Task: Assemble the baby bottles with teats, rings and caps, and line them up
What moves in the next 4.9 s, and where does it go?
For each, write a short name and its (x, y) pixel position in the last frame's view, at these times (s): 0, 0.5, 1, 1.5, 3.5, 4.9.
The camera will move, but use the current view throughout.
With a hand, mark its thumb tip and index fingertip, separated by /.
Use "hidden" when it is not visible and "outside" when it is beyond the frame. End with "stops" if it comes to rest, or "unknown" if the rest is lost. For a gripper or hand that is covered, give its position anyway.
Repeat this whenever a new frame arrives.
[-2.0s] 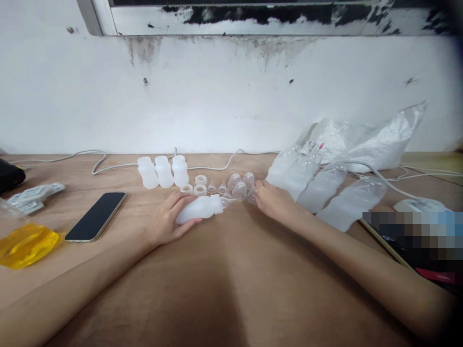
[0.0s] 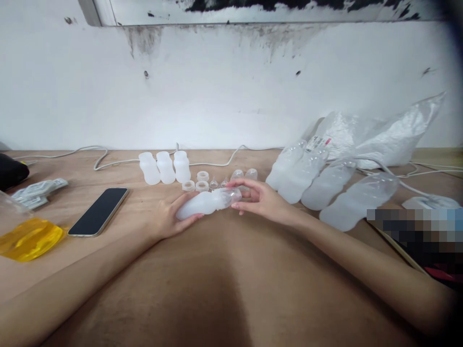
frosted baby bottle with teat: (202, 203) (201, 203) (201, 207) (202, 209) hidden (319, 195)
clear dome cap: (232, 197) (231, 197) (231, 201) (231, 204) hidden (343, 171)
left hand: (199, 216)/(198, 194) (199, 215)/(198, 194) (200, 218)/(200, 197) (201, 220)/(201, 200) (204, 220)/(209, 201) unknown
right hand: (234, 206)/(225, 188) (232, 207)/(227, 190) (231, 212)/(225, 193) (229, 215)/(223, 195) unknown

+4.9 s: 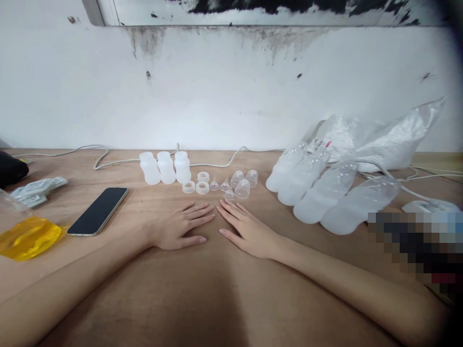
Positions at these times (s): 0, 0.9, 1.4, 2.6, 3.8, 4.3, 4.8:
translucent screw ring: (203, 187) (203, 187) (203, 187) (203, 187) (207, 205) (211, 199) (214, 206)
clear silicone teat: (229, 195) (229, 195) (229, 195) (228, 195) (223, 202) (226, 200) (219, 205)

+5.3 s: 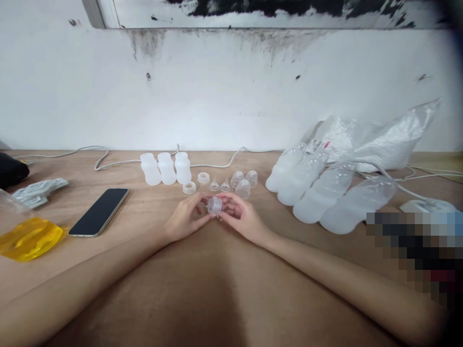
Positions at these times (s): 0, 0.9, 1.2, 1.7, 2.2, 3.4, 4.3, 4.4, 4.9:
left hand: (213, 215)/(214, 199) (216, 220)/(217, 200) (215, 219)/(221, 200) (211, 208)/(212, 204) (216, 208)/(215, 208) (212, 210)/(213, 205) stops
right hand: (219, 214)/(216, 199) (218, 213)/(217, 197) (214, 213)/(216, 200) (217, 209)/(217, 207) (219, 206)/(219, 210) (220, 212)/(218, 205) (219, 214)/(218, 206) stops

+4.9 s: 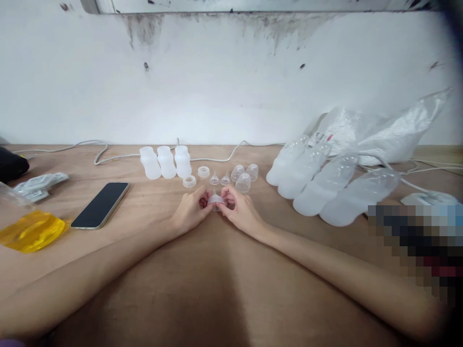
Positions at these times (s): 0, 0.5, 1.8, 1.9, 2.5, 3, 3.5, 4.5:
translucent screw ring: (216, 202) (216, 205) (213, 199) (213, 199) (213, 199) (213, 198) (226, 199) (228, 196)
clear silicone teat: (216, 198) (216, 203) (213, 197) (213, 196) (219, 197) (219, 197) (234, 198) (236, 197)
frosted baby bottle body: (183, 161) (183, 161) (183, 161) (183, 161) (183, 161) (183, 161) (202, 192) (203, 201)
left hand: (213, 204)/(211, 201) (213, 205)/(216, 200) (208, 198)/(210, 194) (207, 197)/(210, 192) (187, 176)/(192, 165) (189, 164)/(178, 151) (207, 201)/(204, 179) (202, 212)/(204, 191)
right hand: (220, 203)/(222, 200) (220, 203)/(218, 200) (215, 199)/(221, 196) (216, 196)/(222, 193) (212, 205)/(212, 194) (212, 204)/(213, 193) (225, 207)/(226, 193) (227, 208)/(230, 191)

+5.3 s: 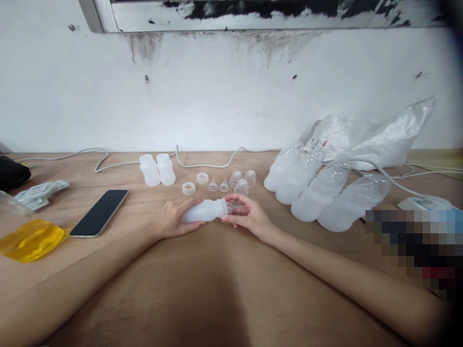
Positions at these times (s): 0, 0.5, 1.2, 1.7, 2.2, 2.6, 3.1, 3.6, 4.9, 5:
right hand: (223, 220)/(224, 202) (224, 220)/(221, 200) (224, 221)/(224, 205) (224, 222)/(220, 203) (222, 211)/(224, 217) (227, 223)/(219, 200) (223, 215)/(220, 207) (223, 223)/(219, 204) (225, 221)/(225, 209) (224, 220)/(224, 209)

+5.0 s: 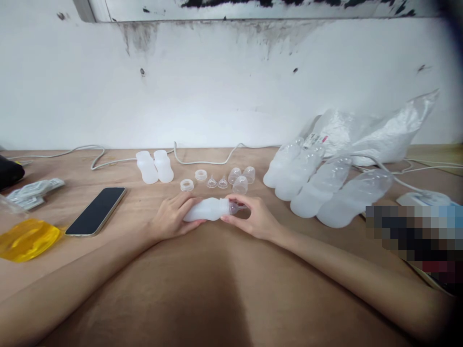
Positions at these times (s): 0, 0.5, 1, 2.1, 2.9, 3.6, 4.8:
translucent screw ring: (224, 207) (224, 204) (217, 193) (215, 192) (218, 198) (219, 199) (225, 191)
clear silicone teat: (234, 207) (233, 203) (225, 188) (223, 188) (226, 196) (227, 197) (233, 186)
frosted baby bottle body: (203, 209) (202, 207) (197, 200) (195, 199) (197, 202) (198, 203) (205, 203)
clear dome cap: (240, 185) (240, 185) (241, 187) (235, 187) (230, 195) (231, 197) (237, 184)
left hand: (201, 220)/(202, 201) (201, 217)/(200, 197) (199, 210)/(194, 193) (197, 208)/(193, 192) (199, 211)/(197, 197) (200, 213)/(197, 199) (207, 221)/(204, 195)
right hand: (223, 217)/(223, 206) (238, 199)/(234, 184) (241, 191)/(240, 178) (244, 185)/(240, 178) (231, 202)/(228, 186) (231, 205)/(226, 188) (234, 194)/(227, 174)

